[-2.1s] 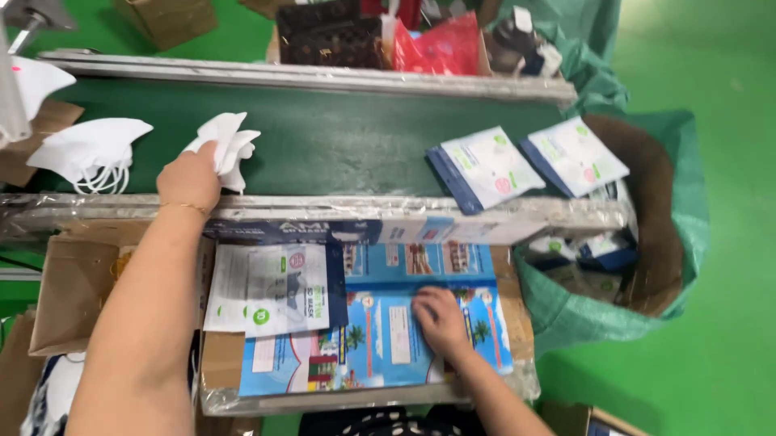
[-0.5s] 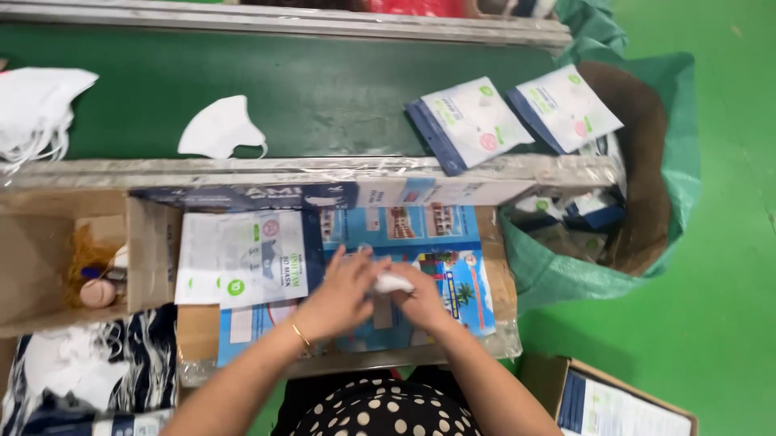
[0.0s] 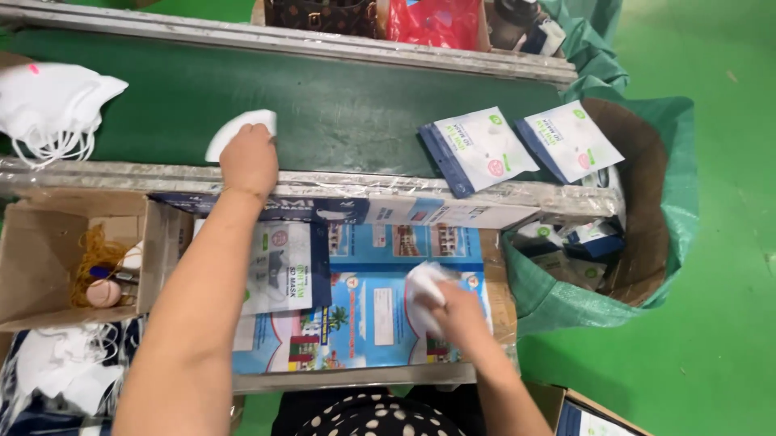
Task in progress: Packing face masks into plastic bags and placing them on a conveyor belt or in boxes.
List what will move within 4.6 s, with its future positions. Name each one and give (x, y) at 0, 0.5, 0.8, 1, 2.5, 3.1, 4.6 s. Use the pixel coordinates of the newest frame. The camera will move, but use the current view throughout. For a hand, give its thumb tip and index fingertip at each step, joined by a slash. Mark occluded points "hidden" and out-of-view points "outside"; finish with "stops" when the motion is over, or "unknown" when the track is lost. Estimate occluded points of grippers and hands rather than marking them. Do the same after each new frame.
bunch of white face masks: (427, 291) (382, 277) (388, 301) (398, 298) (390, 279) (377, 290) hidden
white and navy mask bag: (281, 266) (281, 266) (281, 266) (281, 266) (331, 275) (348, 296) (509, 66)
bunch of white face masks: (55, 103) (55, 103) (55, 103) (55, 103) (55, 103) (55, 103) (171, 65)
left hand: (273, 143)/(265, 139) (341, 258)/(354, 245) (366, 300)/(385, 259) (349, 284)/(356, 253) (370, 293)/(364, 292) (342, 260)/(339, 261) (196, 111)/(191, 100)
right hand: (427, 303)/(424, 294) (399, 285)/(398, 271) (380, 308)/(404, 253) (410, 304)/(407, 278) (384, 297)/(381, 292) (372, 313)/(374, 286) (398, 277)/(400, 270)

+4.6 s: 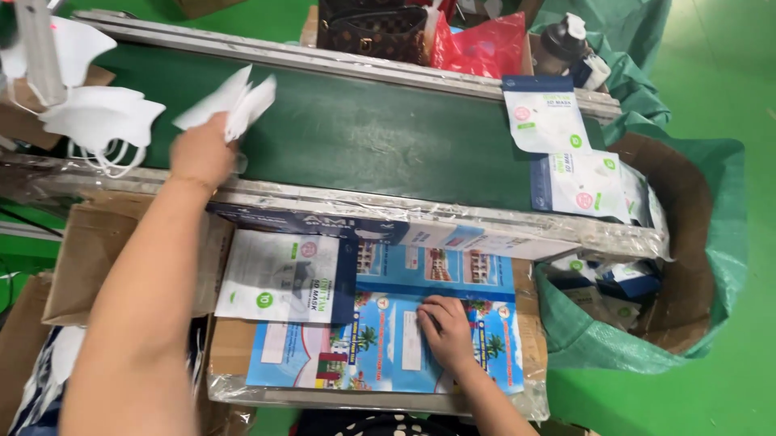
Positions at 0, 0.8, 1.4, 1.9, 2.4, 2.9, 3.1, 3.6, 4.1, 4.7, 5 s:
bunch of white face masks: (230, 107) (411, 324) (425, 338) (431, 309) (420, 330) (417, 337) (411, 344) hidden hidden hidden hidden
white and navy mask bag: (289, 277) (289, 277) (289, 277) (305, 282) (361, 292) (388, 358) (390, 360) (395, 356) (379, 365) (599, 146) (599, 146)
bunch of white face masks: (103, 121) (103, 121) (103, 121) (103, 121) (103, 121) (103, 121) (103, 121) (103, 121) (103, 121) (209, 113) (271, 132)
left hand: (238, 140)/(234, 129) (375, 343)/(395, 280) (363, 318)/(379, 286) (338, 288)/(330, 281) (374, 321)/(367, 317) (381, 311)/(379, 299) (384, 322)/(384, 319) (372, 305)/(370, 304) (368, 317)/(367, 309) (215, 145)/(191, 114) (259, 154)/(260, 143)
right hand: (421, 315)/(422, 308) (400, 335)/(412, 298) (424, 346)/(418, 333) (433, 317)/(428, 297) (398, 320)/(404, 307) (400, 348)/(392, 328) (402, 360)/(391, 347) (396, 360)/(391, 345) (413, 335)/(412, 329) (432, 313)/(433, 305) (426, 308)/(427, 297)

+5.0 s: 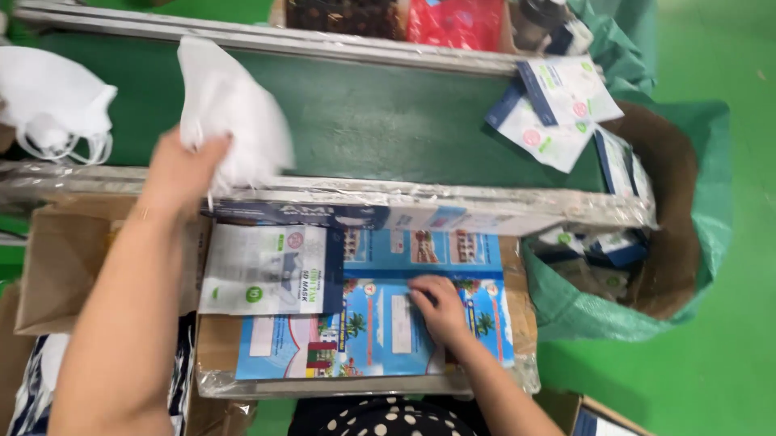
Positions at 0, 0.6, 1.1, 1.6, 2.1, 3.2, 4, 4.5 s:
bunch of white face masks: (233, 121) (394, 298) (403, 306) (410, 314) (432, 289) (400, 318) hidden hidden
white and navy mask bag: (272, 269) (272, 269) (272, 269) (272, 269) (292, 282) (370, 326) (374, 359) (503, 179)
left hand: (227, 146)/(228, 133) (377, 328)/(363, 254) (384, 315)/(392, 267) (381, 320)/(400, 285) (340, 288)/(332, 275) (376, 304)/(374, 298) (384, 336)/(383, 325) (289, 186)/(272, 149)
right hand: (414, 293)/(414, 281) (400, 318)/(422, 268) (392, 316)/(398, 288) (400, 321)/(397, 299) (443, 298)/(441, 278) (387, 330)/(387, 310) (395, 338)/(394, 320) (477, 261)/(467, 252)

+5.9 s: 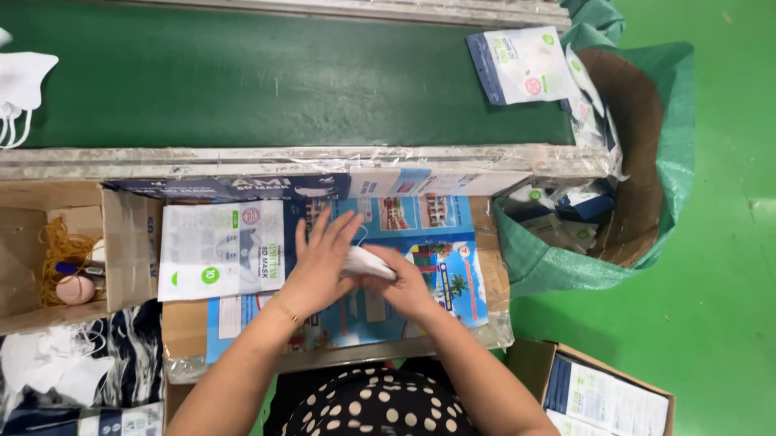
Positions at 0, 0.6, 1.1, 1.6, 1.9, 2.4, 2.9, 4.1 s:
bunch of white face masks: (367, 263) (421, 261) (354, 304) (373, 277) (371, 290) hidden hidden hidden
white and navy mask bag: (230, 249) (247, 250) (259, 260) (300, 272) (333, 308) (396, 342) (475, 374) (393, 255)
left hand: (357, 289)/(364, 223) (299, 261)/(293, 247) (323, 260)/(311, 260) (352, 277)/(347, 278) (354, 273)/(351, 268) (382, 292)/(381, 288) (390, 319)/(387, 308) (229, 309)/(224, 296)
right hand: (363, 283)/(366, 248) (431, 246)/(427, 243) (368, 304)/(367, 286) (367, 288)/(363, 273) (367, 308)/(360, 294) (393, 314)/(381, 303) (410, 322)/(404, 315) (458, 225)/(451, 226)

